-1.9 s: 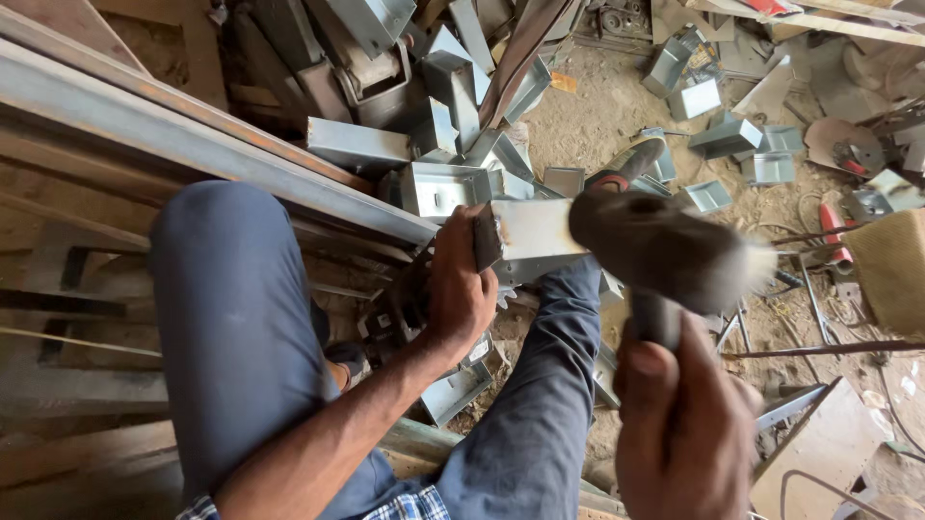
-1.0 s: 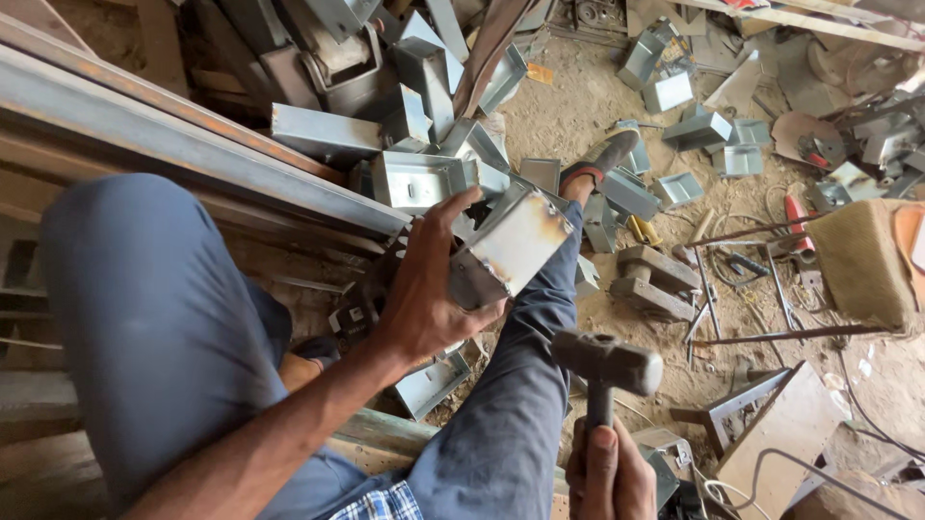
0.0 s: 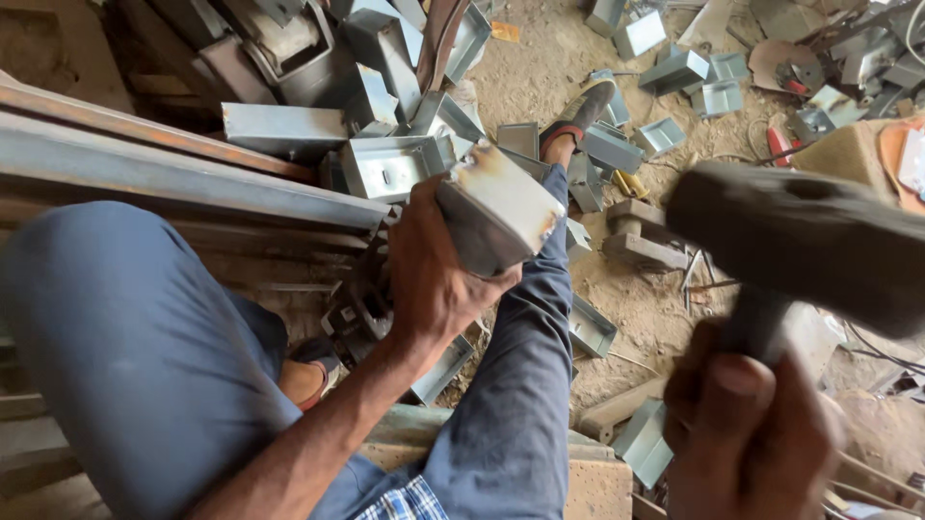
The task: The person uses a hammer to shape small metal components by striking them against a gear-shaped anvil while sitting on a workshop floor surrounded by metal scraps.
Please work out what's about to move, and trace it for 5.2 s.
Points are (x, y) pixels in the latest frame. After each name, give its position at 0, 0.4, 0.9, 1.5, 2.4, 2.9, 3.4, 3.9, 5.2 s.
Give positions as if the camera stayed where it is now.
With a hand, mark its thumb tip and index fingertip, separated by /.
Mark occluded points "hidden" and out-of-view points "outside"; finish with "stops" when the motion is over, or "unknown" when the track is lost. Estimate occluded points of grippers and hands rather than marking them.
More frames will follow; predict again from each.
small steel hammer: (766, 296) (634, 278) (621, 274) (695, 195) (609, 129) (630, 183) (523, 276) (507, 278) (522, 318)
welded sheet-metal box: (499, 211) (498, 212) (494, 212) (457, 197) (461, 198) (459, 189) (395, 290) (381, 299) (425, 287)
left hand: (522, 261)/(445, 173) (520, 261)/(448, 175) (518, 268)/(445, 175) (467, 272)/(435, 141) (473, 274)/(437, 145) (471, 269)/(439, 137) (412, 292)/(391, 213) (392, 288)/(373, 221) (441, 251)/(410, 243)
right hand: (732, 352)/(687, 358) (634, 323)/(620, 344) (632, 310)/(622, 343) (705, 258)/(679, 312) (620, 175)/(605, 202) (647, 208)/(590, 247) (479, 292)/(487, 272) (465, 302)/(478, 277) (543, 298)/(515, 318)

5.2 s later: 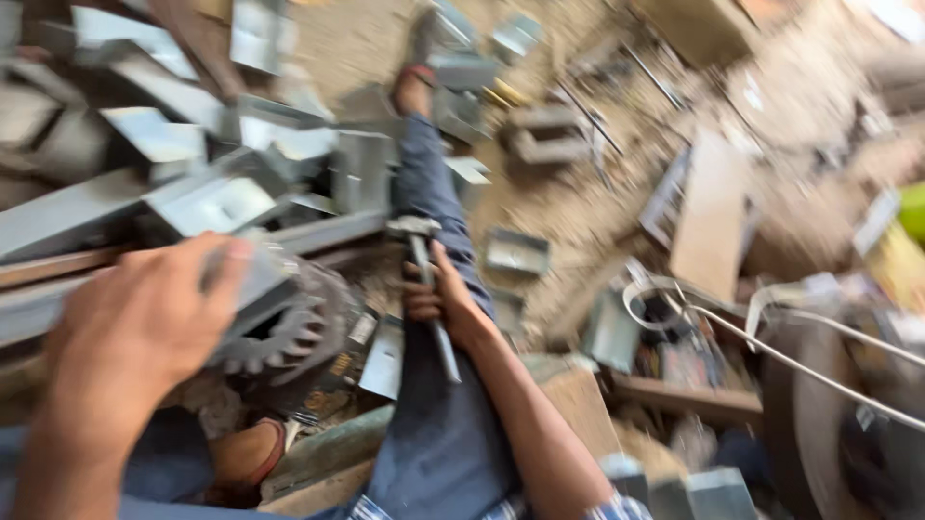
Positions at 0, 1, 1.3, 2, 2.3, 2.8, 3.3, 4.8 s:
welded sheet-metal box: (249, 289) (235, 269) (195, 269) (200, 278) (210, 273) stops
left hand: (238, 246)/(218, 249) (209, 213)/(204, 214) (211, 214)/(213, 230) (217, 216)/(219, 229) (231, 218)/(222, 225) (221, 237)/(221, 212) (229, 228)/(220, 218) (232, 216)/(222, 219)

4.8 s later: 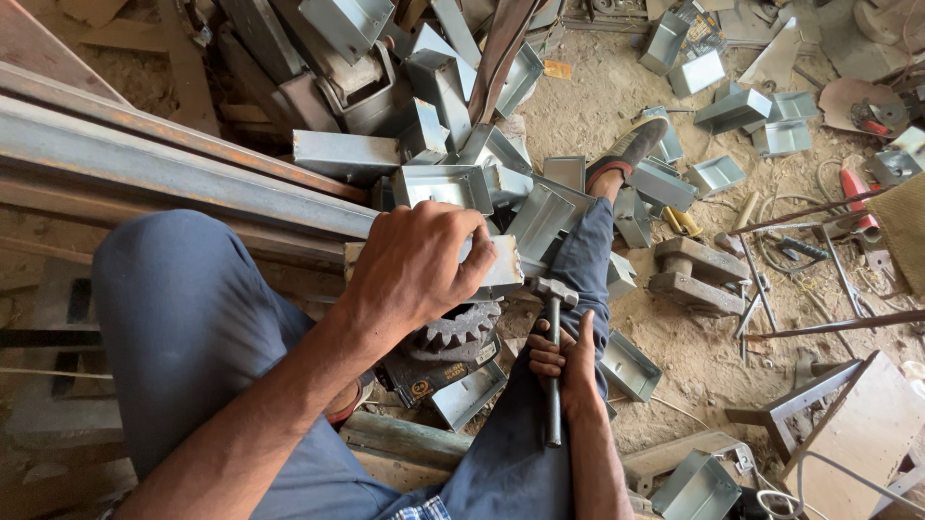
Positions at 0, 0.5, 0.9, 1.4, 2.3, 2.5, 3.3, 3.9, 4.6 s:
small steel hammer: (554, 332) (554, 331) (554, 331) (553, 332) (572, 312) (604, 258) (566, 289) (592, 317) (587, 293)
left hand: (500, 236)/(476, 232) (496, 236)/(474, 230) (497, 233)/(475, 232) (486, 228)/(482, 201) (429, 264)/(438, 245) (430, 264)/(435, 253) (468, 286)/(444, 245) (461, 226)/(462, 202) (461, 231)/(461, 198)
right hand: (594, 309)/(547, 328) (595, 309)/(547, 328) (594, 310)/(547, 328) (595, 310)/(548, 329) (578, 326)/(557, 350) (607, 296)/(596, 317) (572, 331)/(580, 315) (599, 349)/(586, 370) (581, 332)/(555, 346)

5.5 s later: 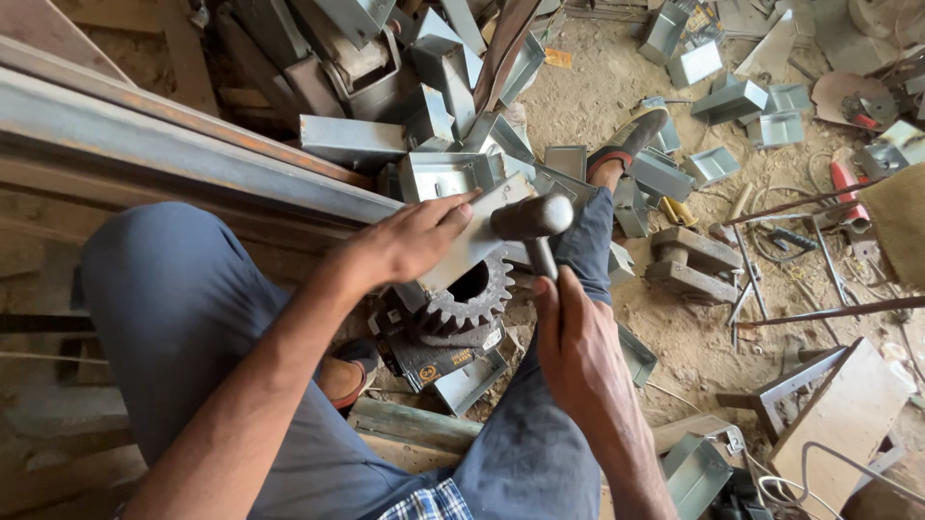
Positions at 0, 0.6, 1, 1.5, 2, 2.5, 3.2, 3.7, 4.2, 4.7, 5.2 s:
small steel hammer: (539, 250) (551, 263) (583, 267) (518, 293) (545, 296) (507, 327) stops
welded sheet-metal box: (465, 240) (465, 238) (465, 233) (470, 229) (474, 226) (480, 231) (482, 229) (482, 228) (483, 228) (505, 216) (499, 174)
left hand: (466, 206)/(470, 197) (465, 213)/(473, 194) (463, 210)/(477, 189) (464, 205)/(473, 189) (468, 210)/(478, 188) (494, 281)/(475, 201) (493, 277)/(474, 199) (491, 278)/(464, 196) (492, 280)/(460, 190) (521, 275)/(509, 156) (454, 171)/(450, 104)
right hand: (543, 288)/(551, 288) (560, 302)/(546, 326) (587, 314)/(559, 328) (525, 331)/(525, 319) (551, 328)/(540, 332) (506, 348)/(517, 339) (502, 345)/(516, 349) (503, 346)/(519, 345) (503, 347)/(520, 342) (503, 352)/(520, 347) (505, 352)/(523, 339)

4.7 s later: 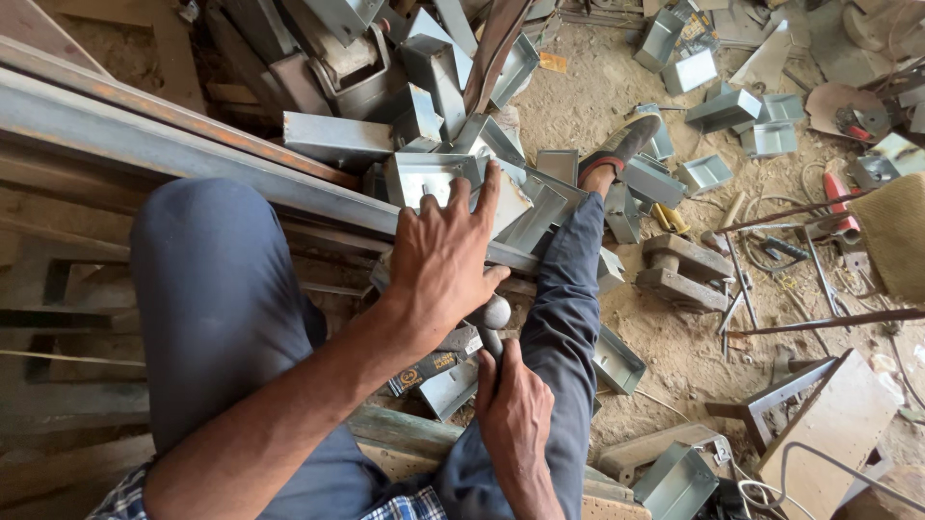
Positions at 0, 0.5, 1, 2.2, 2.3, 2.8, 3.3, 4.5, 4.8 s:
small steel hammer: (490, 335) (491, 330) (488, 323) (566, 339) (569, 349) (557, 355) stops
welded sheet-metal box: (484, 214) (474, 170) (481, 169) (437, 264) (449, 258) (447, 252) (439, 243) (492, 177) (518, 197)
left hand: (501, 274)/(487, 153) (429, 168)/(421, 98) (426, 176)/(424, 113) (428, 198)/(438, 201) (434, 188)/(436, 204) (439, 200)/(438, 206) (408, 232)/(368, 184) (507, 168)/(500, 124) (532, 215)/(538, 158)
right hand: (485, 352)/(503, 348) (488, 353)/(507, 340) (485, 346)/(507, 335) (573, 348)/(546, 368) (575, 355)/(549, 373) (559, 338)/(543, 360) stops

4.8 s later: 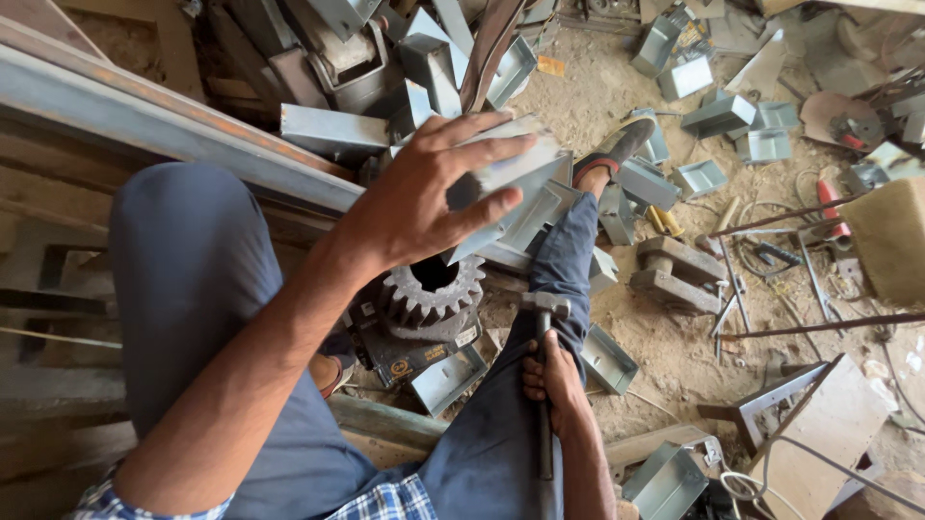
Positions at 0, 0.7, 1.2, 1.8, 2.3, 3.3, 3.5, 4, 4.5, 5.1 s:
small steel hammer: (545, 347) (541, 314) (484, 291) (457, 301) (465, 295) (456, 286) (460, 290) (471, 293) (498, 270) (486, 287)
welded sheet-metal box: (499, 185) (506, 193) (499, 205) (491, 201) stops
left hand: (510, 201)/(519, 148) (510, 219)/(532, 161) (493, 267)/(515, 191) (492, 235)/(506, 183) (488, 236)/(499, 184) (489, 234)/(497, 186) (490, 233)/(500, 183) stops
right hand: (550, 331)/(532, 351) (544, 336)/(531, 366) (486, 323)/(496, 330) (454, 328)/(469, 339) (463, 325)/(479, 333) (457, 308)/(473, 321) (463, 317)/(475, 327) (472, 319)/(485, 333) (499, 296)/(507, 308) (491, 316)/(497, 336)

